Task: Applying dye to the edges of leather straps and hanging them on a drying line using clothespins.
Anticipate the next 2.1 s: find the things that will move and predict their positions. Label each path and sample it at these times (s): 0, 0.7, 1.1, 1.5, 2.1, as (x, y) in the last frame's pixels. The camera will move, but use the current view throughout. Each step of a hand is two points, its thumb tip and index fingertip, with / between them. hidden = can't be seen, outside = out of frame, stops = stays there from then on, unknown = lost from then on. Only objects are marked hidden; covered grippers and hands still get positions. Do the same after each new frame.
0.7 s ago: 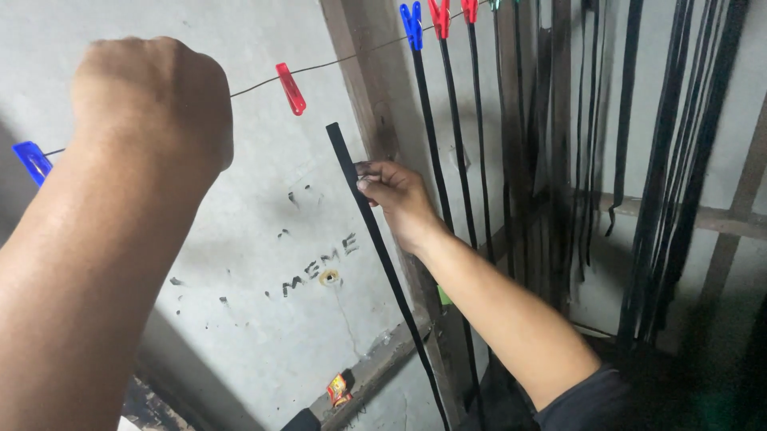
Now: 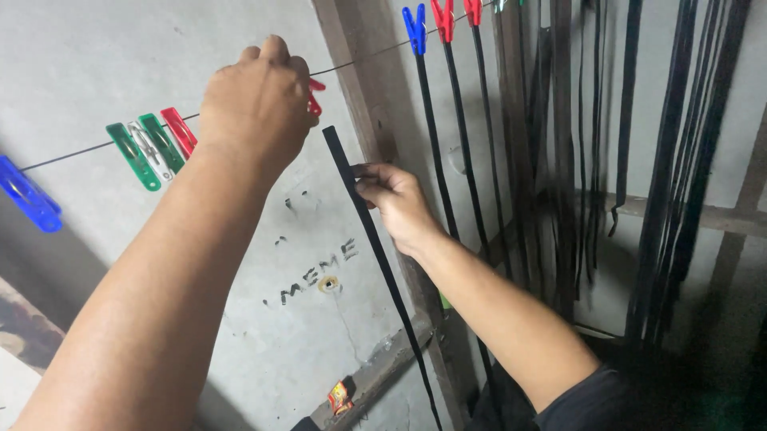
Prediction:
black leather strap: (388, 278) (380, 272) (379, 266) (374, 254) (372, 248)
red plastic clothespin: (313, 95) (304, 71) (306, 81) (307, 85) (310, 88)
left hand: (312, 112)/(291, 77) (313, 65)/(302, 43) (303, 50)/(305, 70) (304, 52)/(304, 74) (310, 57)/(304, 73)
right hand: (359, 190)/(352, 174) (351, 185)/(344, 169) (349, 180)/(342, 162) (345, 168)/(339, 151) (343, 161)/(337, 145)

